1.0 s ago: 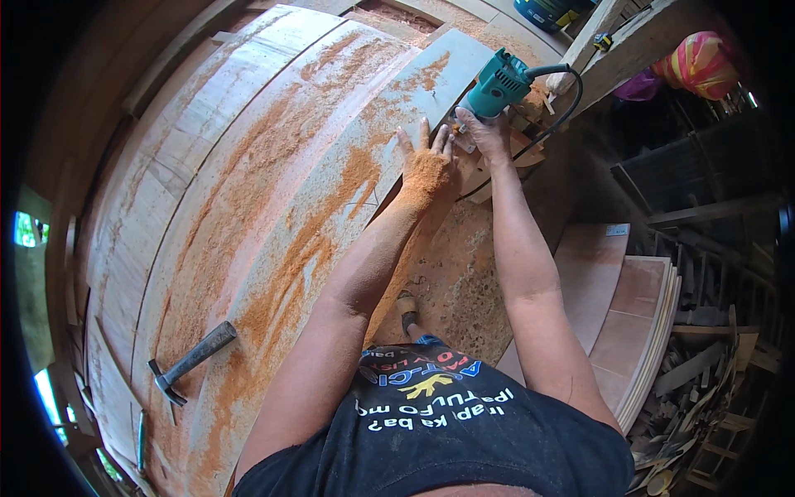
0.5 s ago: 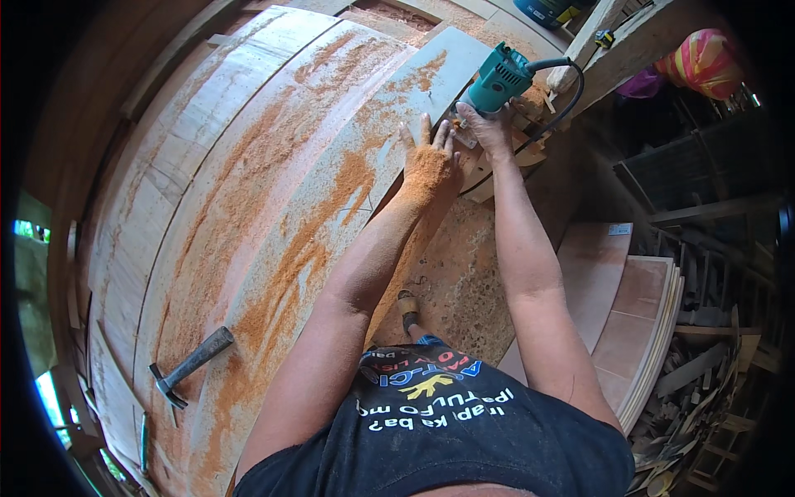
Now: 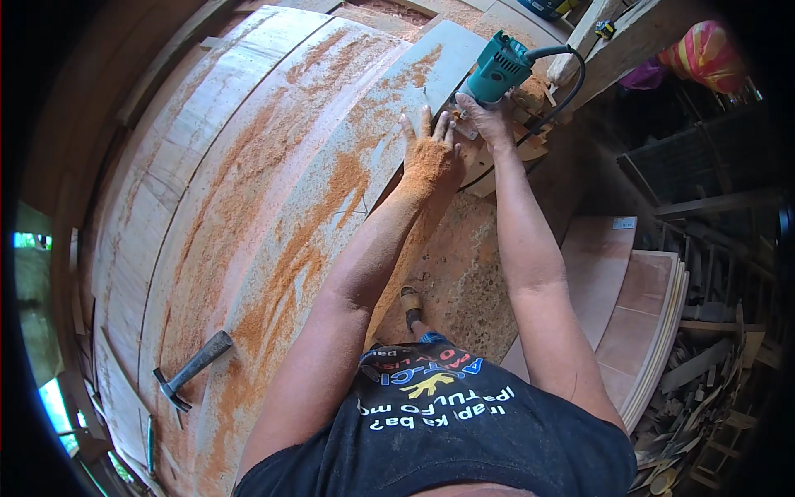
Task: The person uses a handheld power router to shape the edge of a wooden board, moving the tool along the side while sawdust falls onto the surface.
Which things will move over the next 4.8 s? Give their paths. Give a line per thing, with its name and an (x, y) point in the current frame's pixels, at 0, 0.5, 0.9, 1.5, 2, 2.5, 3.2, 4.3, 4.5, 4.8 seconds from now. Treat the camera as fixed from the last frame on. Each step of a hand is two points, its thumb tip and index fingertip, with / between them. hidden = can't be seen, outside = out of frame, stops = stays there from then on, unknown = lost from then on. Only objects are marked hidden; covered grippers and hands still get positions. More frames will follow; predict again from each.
teal corded trim router: (497, 73) (498, 70) (500, 66) (504, 62) (505, 58) (507, 57) (508, 55) (511, 50) stops
left hand: (458, 145)/(450, 117) (461, 139)/(453, 112) (462, 134)/(455, 109) (464, 129)/(458, 106) (469, 124)/(460, 103) (471, 122)/(462, 100) (472, 120)/(464, 97) (478, 114)/(469, 92) (479, 112)/(469, 91) unknown
right hand: (455, 94)/(470, 87) (459, 88)/(471, 83) (461, 85)/(474, 80) (464, 80)/(476, 74) (469, 76)/(480, 73) (470, 74)/(483, 70) (473, 72)/(484, 70) (478, 66)/(489, 65) (478, 64)/(488, 62) (482, 60)/(492, 61)

